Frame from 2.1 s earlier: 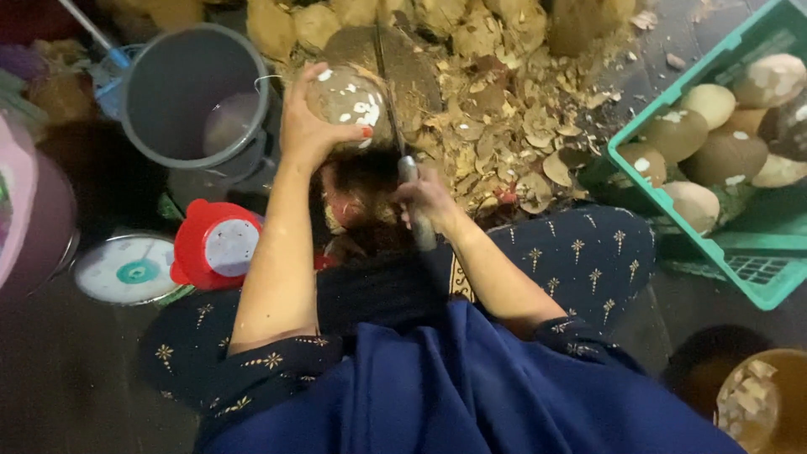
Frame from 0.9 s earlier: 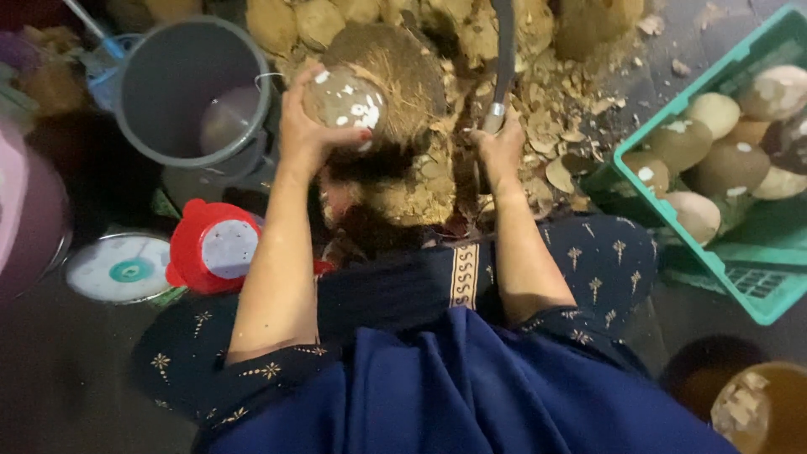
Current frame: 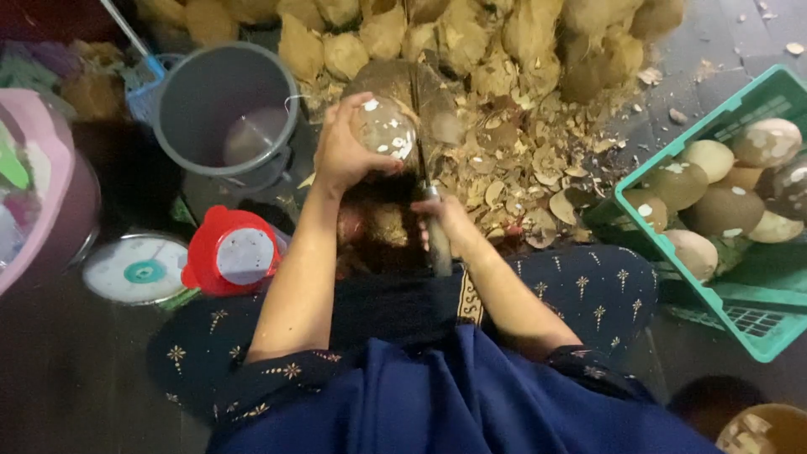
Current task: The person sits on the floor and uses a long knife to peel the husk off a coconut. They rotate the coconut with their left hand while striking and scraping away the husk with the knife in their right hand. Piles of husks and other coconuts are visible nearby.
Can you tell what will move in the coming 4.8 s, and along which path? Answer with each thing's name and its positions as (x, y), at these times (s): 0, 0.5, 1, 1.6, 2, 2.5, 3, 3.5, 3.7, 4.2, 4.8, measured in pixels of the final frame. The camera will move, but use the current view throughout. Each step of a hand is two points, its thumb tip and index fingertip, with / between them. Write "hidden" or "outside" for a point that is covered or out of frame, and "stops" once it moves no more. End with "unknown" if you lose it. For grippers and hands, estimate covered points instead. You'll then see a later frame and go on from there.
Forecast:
long knife with grey handle: (421, 158) (426, 150) (419, 150) (423, 149) (470, 106) (455, 113) (434, 129) (418, 146) (447, 97) (470, 81) (528, 87)
left hand: (402, 173)/(369, 99) (394, 165)/(358, 96) (389, 160)/(356, 97) (393, 160)/(360, 93) (409, 154)/(364, 92) (403, 160)/(360, 91) (402, 159)/(361, 90) (403, 157)/(362, 89) (399, 156)/(359, 88) stops
right hand: (413, 205)/(415, 208) (415, 191)/(419, 196) (415, 202)/(422, 198) (425, 199)/(425, 190) (422, 178)/(435, 181) (413, 184)/(423, 184) (446, 172)/(413, 199) (408, 205)/(415, 207) (425, 189)/(433, 183) (443, 189)/(443, 174) (444, 179)/(455, 169)

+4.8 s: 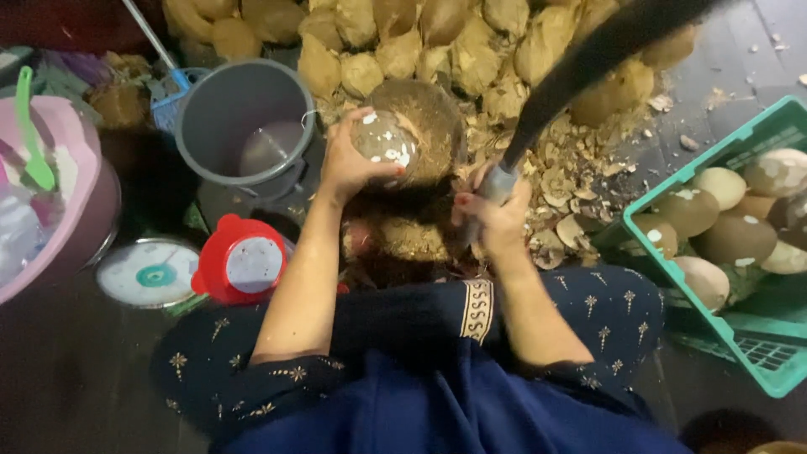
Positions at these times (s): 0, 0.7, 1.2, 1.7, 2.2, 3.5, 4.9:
long knife with grey handle: (536, 120) (433, 149) (436, 146) (433, 150) (478, 128) (440, 173) (437, 138)
right hand: (452, 204)/(463, 195) (428, 232)/(438, 226) (423, 223)/(433, 220) (422, 234)/(431, 234) (438, 219)/(446, 216) (421, 223)/(430, 230) (416, 215)/(431, 208)

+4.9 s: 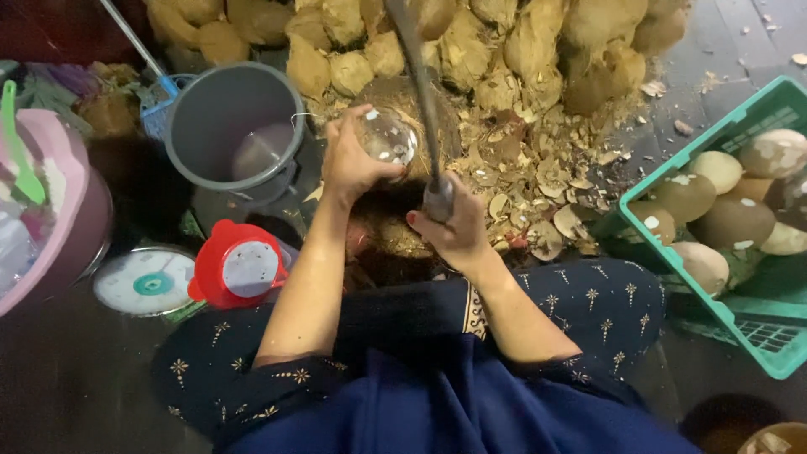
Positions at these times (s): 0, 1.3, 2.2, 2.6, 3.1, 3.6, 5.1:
partly shelled brown coconut with white spots: (386, 141) (379, 143) (403, 153) (397, 151) stops
long knife with grey handle: (429, 132) (427, 157) (462, 145) (444, 169) (435, 152) (437, 163) (443, 138)
left hand: (406, 175)/(371, 111) (398, 174)/(360, 110) (425, 186)/(403, 125) (422, 185)/(385, 121) (421, 183)/(385, 118) (415, 182)/(370, 110) (417, 179)/(389, 119)
right hand: (411, 212)/(426, 204) (413, 212)/(422, 213) (437, 223)/(449, 215) (430, 229)/(436, 226) (413, 225)/(424, 224) (422, 211)/(423, 217) (415, 211)/(429, 205)

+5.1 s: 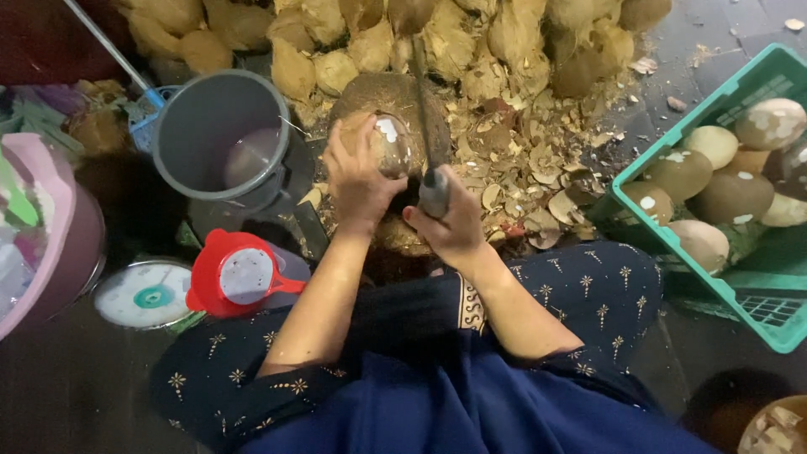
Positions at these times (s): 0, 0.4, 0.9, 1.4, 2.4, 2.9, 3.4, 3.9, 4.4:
long knife with grey handle: (426, 132) (418, 140) (420, 152) (409, 149) (460, 136) (445, 170) (423, 163) stops
left hand: (406, 175)/(372, 117) (413, 175)/(364, 110) (407, 185)/(368, 111) (407, 186)/(376, 120) (402, 186)/(397, 127) (398, 184)/(384, 128) (412, 188)/(375, 111) (403, 178)/(365, 114) (402, 178)/(362, 111)
right hand: (405, 208)/(418, 201) (407, 219)/(415, 204) (408, 217)/(416, 212) (400, 223)/(407, 212) (416, 217)/(434, 213) (425, 208)/(431, 215) (415, 221)/(420, 220) (406, 220)/(413, 224) (414, 215)/(420, 218)

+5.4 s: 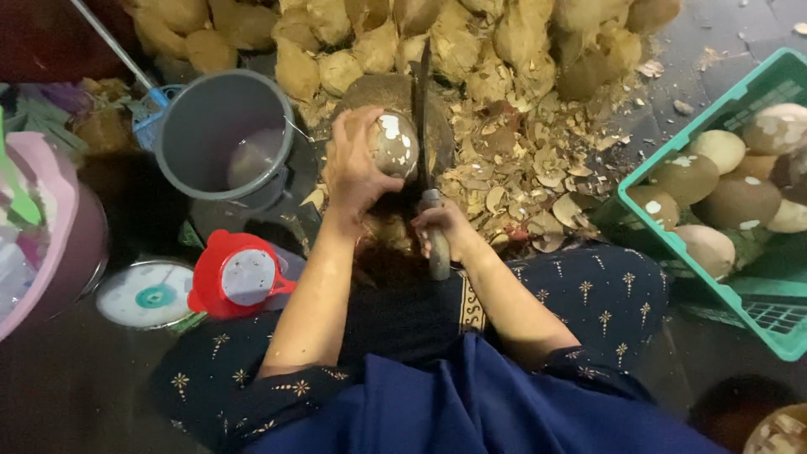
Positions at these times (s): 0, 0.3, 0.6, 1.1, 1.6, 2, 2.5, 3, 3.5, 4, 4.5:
long knife with grey handle: (422, 151) (422, 142) (425, 148) (420, 153) (412, 157) (420, 152) (485, 123) (481, 129) (469, 132) (442, 146) (436, 139)
left hand: (405, 186)/(381, 114) (409, 187)/(372, 117) (406, 180)/(367, 111) (407, 184)/(357, 111) (407, 173)/(357, 109) (409, 188)/(360, 129) (397, 183)/(367, 133) (394, 184)/(372, 138) stops
right hand: (415, 223)/(415, 225) (407, 213)/(419, 207) (417, 211)/(416, 211) (410, 218)/(419, 208) (400, 220)/(409, 214) (416, 219)/(425, 217) (429, 220)/(447, 210) (424, 205)/(440, 210) (414, 207)/(429, 213) (405, 214)/(421, 212) (414, 219)/(427, 211)

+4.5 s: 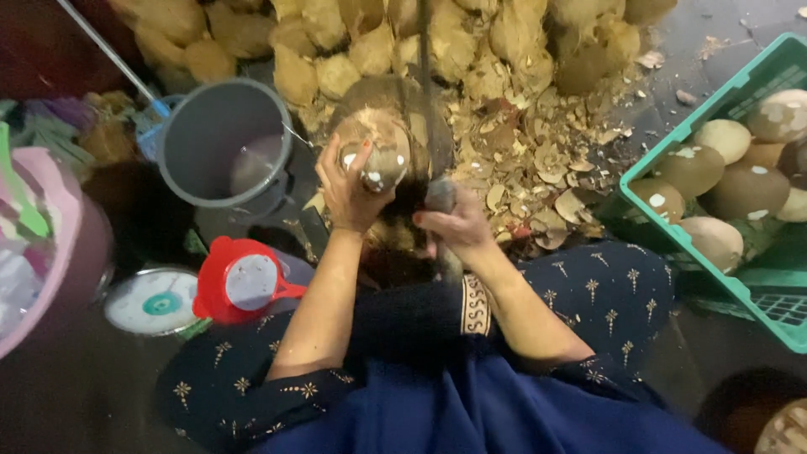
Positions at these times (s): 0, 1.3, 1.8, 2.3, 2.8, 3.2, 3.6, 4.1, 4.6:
partly shelled brown coconut with white spots: (375, 149) (363, 142) (367, 137) (361, 139) (366, 141) (371, 144) (360, 153) (372, 143) (367, 148)
long knife with grey handle: (432, 136) (402, 151) (420, 135) (407, 154) (406, 156) (411, 152) (408, 156) (412, 160) (420, 160)
left hand: (390, 179)/(368, 141) (406, 169)/(345, 106) (388, 174)/(355, 101) (392, 166)/(342, 98) (389, 179)/(361, 107) (388, 179)/(364, 108) (382, 184)/(334, 125) (397, 169)/(346, 117) (389, 178)/(342, 117)
right hand: (413, 217)/(425, 208) (408, 227)/(407, 206) (414, 210)/(422, 197) (403, 210)/(409, 208) (407, 213)/(412, 208) (402, 213)/(410, 205) (407, 218)/(411, 210) (403, 220)/(412, 212) (407, 219)/(412, 218)

